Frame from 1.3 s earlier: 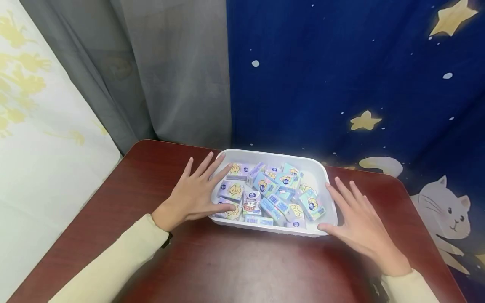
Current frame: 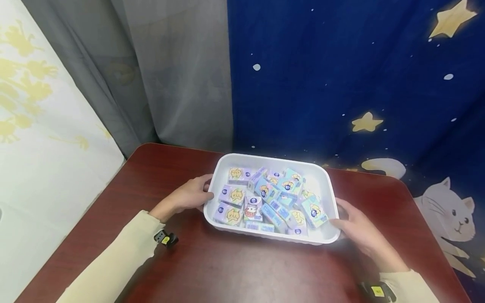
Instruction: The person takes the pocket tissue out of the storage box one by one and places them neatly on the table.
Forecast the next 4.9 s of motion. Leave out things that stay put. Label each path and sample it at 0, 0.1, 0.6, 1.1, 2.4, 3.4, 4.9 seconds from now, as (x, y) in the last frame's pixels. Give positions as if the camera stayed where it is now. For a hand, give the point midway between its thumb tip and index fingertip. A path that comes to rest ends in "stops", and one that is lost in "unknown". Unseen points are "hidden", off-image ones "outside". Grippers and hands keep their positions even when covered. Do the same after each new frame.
left hand: (211, 187) (211, 186) (211, 187) (211, 189) (212, 184) (219, 178) (220, 179)
right hand: (328, 211) (328, 212) (326, 213) (326, 215) (329, 210) (308, 180) (292, 183)

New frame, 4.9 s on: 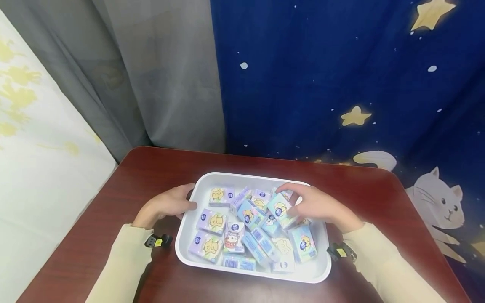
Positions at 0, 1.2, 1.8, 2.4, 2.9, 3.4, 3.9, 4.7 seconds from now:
blue pocket tissue pack: (282, 210) (314, 182) (329, 182) (326, 189) stops
right hand: (277, 205) (314, 179) (329, 179) (327, 186) (327, 188) (328, 189) (334, 187) (303, 213)

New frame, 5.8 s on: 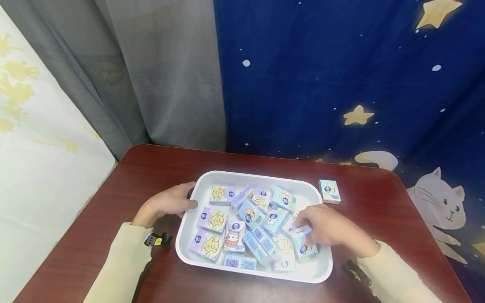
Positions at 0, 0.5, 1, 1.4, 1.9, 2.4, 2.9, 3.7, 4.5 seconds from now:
blue pocket tissue pack: (305, 243) (304, 238) (316, 216) (327, 200) (341, 187) (349, 187) (348, 191) stops
right hand: (298, 237) (300, 235) (310, 212) (322, 197) (338, 186) (348, 187) (352, 192) stops

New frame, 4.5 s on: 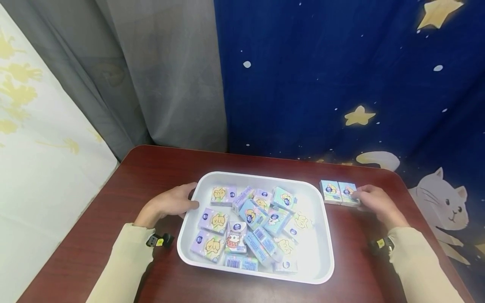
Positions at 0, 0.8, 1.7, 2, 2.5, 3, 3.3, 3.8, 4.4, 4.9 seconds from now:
blue pocket tissue pack: (266, 242) (266, 242) (266, 242) (266, 241) (272, 237) (276, 237) (281, 234) (296, 222) (326, 200) (349, 190)
right hand: (354, 194) (325, 188) (265, 235) (259, 247) (269, 240) (271, 232) (276, 228) (293, 217) (323, 195) (348, 185)

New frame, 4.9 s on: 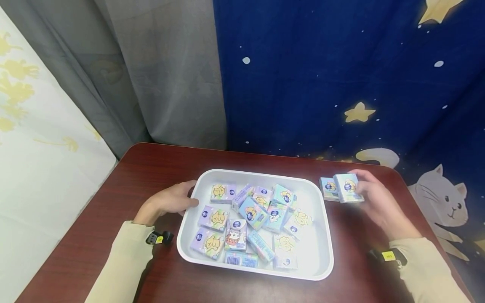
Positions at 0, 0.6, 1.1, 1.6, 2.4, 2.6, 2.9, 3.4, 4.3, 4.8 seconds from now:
blue pocket tissue pack: (349, 188) (365, 186) (370, 190) stops
right hand: (347, 183) (366, 178) (375, 186) (374, 186) (372, 188) (373, 188) (373, 189) (380, 186) (325, 182) (283, 206)

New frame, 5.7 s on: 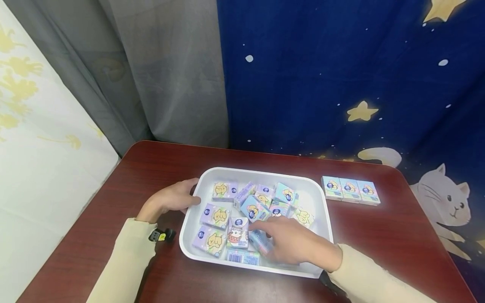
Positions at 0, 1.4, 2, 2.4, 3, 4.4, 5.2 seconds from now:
blue pocket tissue pack: (261, 242) (295, 218) (322, 209) (338, 204) (341, 209) (338, 213) (337, 212)
right hand: (252, 243) (293, 213) (322, 203) (339, 198) (342, 204) (341, 208) (341, 208)

